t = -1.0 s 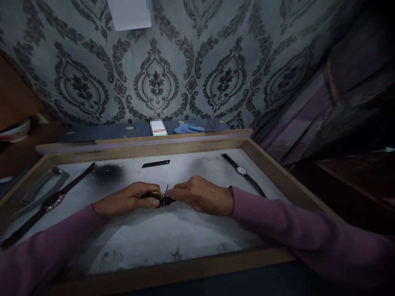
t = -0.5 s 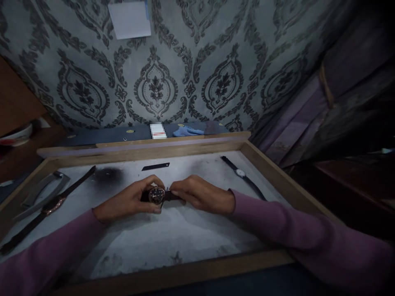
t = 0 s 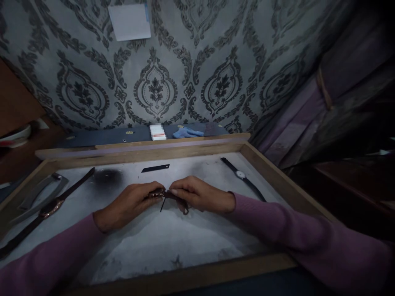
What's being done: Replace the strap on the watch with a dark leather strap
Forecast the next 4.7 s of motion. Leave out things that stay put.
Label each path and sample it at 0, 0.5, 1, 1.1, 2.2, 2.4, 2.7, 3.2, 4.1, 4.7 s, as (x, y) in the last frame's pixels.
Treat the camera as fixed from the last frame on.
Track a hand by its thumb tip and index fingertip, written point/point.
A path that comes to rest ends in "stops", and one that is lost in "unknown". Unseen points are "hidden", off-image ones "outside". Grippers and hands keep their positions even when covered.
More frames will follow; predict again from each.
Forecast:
short brown leather strap half: (177, 200) (159, 208) (168, 193) (167, 193) (166, 198) (171, 194) (171, 196) (170, 196) (170, 199) (169, 194)
thin metal pin tool: hidden hidden hidden hidden hidden (166, 184) (167, 189) (167, 192) (166, 194) (169, 185)
left hand: (163, 197)/(165, 198) (161, 190)/(152, 201) (161, 196)/(152, 203) (161, 196)/(152, 203) (163, 204)/(157, 211) (165, 201)/(156, 210) (164, 197)/(152, 206) (164, 197)/(154, 207) (165, 199)/(155, 209) (167, 200)/(157, 210)
right hand: (170, 192)/(176, 206) (178, 171)/(176, 179) (171, 195)/(170, 202) (171, 194)/(169, 202) (165, 188)/(167, 195) (167, 186)/(171, 196) (169, 191)/(167, 199) (168, 194)/(166, 202) (172, 191)/(174, 199) (173, 185)/(172, 191)

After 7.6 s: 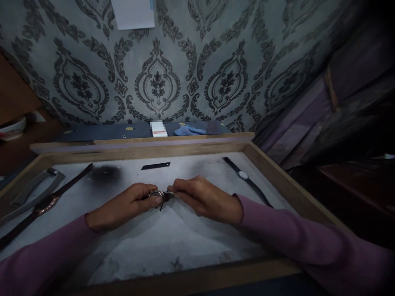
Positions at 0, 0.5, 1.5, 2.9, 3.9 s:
right hand: (175, 194)/(175, 201) (175, 196)/(177, 200) (181, 198)/(177, 206) (186, 195)/(178, 201) (186, 195)/(172, 199)

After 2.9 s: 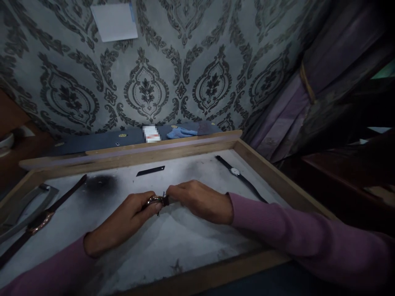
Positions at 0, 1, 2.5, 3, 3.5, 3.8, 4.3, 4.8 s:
rose-gold wristwatch with brown strap: (155, 201) (156, 203) (156, 206) (158, 207) (147, 186) (146, 189) (147, 193) (150, 192)
short brown leather strap half: (167, 200) (168, 202) (168, 207) (169, 208) (169, 228) (168, 216) (172, 204) (184, 191)
left hand: (162, 203)/(154, 215) (164, 202)/(155, 215) (165, 207)/(153, 219) (165, 208)/(155, 220) (156, 188)/(149, 201) (153, 185)/(145, 197) (156, 192)/(148, 201) (158, 197)/(152, 202)
right hand: (181, 197)/(174, 204) (181, 197)/(168, 203) (181, 200)/(175, 205) (182, 201)/(175, 207) (181, 214)/(177, 220) (183, 207)/(178, 214) (182, 197)/(180, 203) (188, 181)/(191, 187)

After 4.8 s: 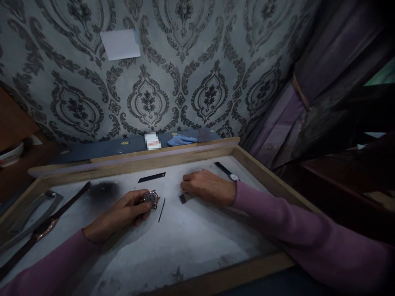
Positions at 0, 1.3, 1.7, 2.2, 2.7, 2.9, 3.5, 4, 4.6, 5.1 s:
rose-gold wristwatch with brown strap: (151, 198) (163, 197) (155, 190) (153, 192) (155, 186) (151, 188) (141, 197) (143, 218) (155, 227) (150, 203)
short brown leather strap half: (185, 197) hidden hidden hidden hidden (189, 186) stops
left hand: (159, 203)/(153, 208) (139, 187)/(138, 186) (133, 182)/(138, 180) (143, 192)/(148, 192) (142, 184)/(140, 194) (157, 190)/(160, 192) (150, 199)/(151, 204) (151, 229)/(154, 226) (156, 230)/(156, 236) (152, 205)/(149, 212)
right hand: (188, 187)/(191, 193) (160, 193)/(169, 201) (153, 184)/(163, 193) (153, 185)/(163, 196) (157, 182)/(161, 190) (154, 187)/(158, 194) (172, 178)/(167, 187) (170, 176)/(159, 174) (162, 207)/(168, 217) (166, 179)/(167, 187)

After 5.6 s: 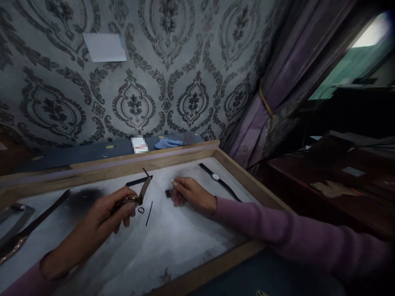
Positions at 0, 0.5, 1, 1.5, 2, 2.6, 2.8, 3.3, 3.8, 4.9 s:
rose-gold wristwatch with brown strap: (131, 200) (143, 226) (138, 222) (141, 219) stops
thin metal pin tool: (172, 181) (164, 193) (154, 209) hidden hidden (154, 212) stops
left hand: (136, 204)/(135, 212) (153, 231)/(145, 243) (148, 223)/(142, 232) (148, 221)/(142, 231) (148, 217)/(141, 229) (146, 214)/(142, 226) (146, 213)/(142, 226) (146, 214)/(143, 226) (150, 225)/(142, 229) (149, 220)/(143, 230)
right hand: (168, 182)/(175, 196) (167, 177)/(166, 188) (154, 209)/(163, 217) (150, 211)/(158, 222) (160, 208)/(166, 217) (157, 214)/(165, 222) (158, 215)/(164, 223) (158, 215)/(165, 226) (157, 219)/(163, 229) (156, 218)/(160, 228)

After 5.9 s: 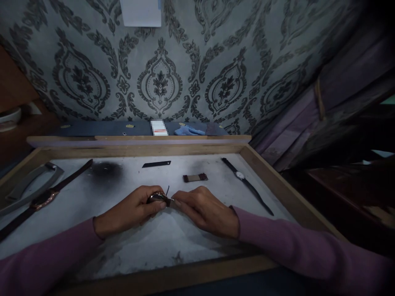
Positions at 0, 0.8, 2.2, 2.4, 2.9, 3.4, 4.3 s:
rose-gold wristwatch with brown strap: (158, 197) (159, 200) (160, 182) (158, 179) (164, 184) (170, 186) (176, 184)
thin metal pin tool: (172, 200) (172, 199) (174, 186) (170, 187) (181, 178) (182, 171) (187, 165)
left hand: (169, 204)/(162, 212) (169, 205)/(159, 211) (169, 188)/(164, 189) (171, 185)/(162, 188) (170, 194)/(167, 194) (160, 196)/(165, 192) (171, 195)/(170, 196)
right hand: (175, 203)/(179, 212) (175, 201)/(181, 211) (177, 189)/(181, 202) (172, 192)/(174, 205) (181, 180)/(179, 192) (183, 173)/(184, 187) (188, 167)/(187, 181)

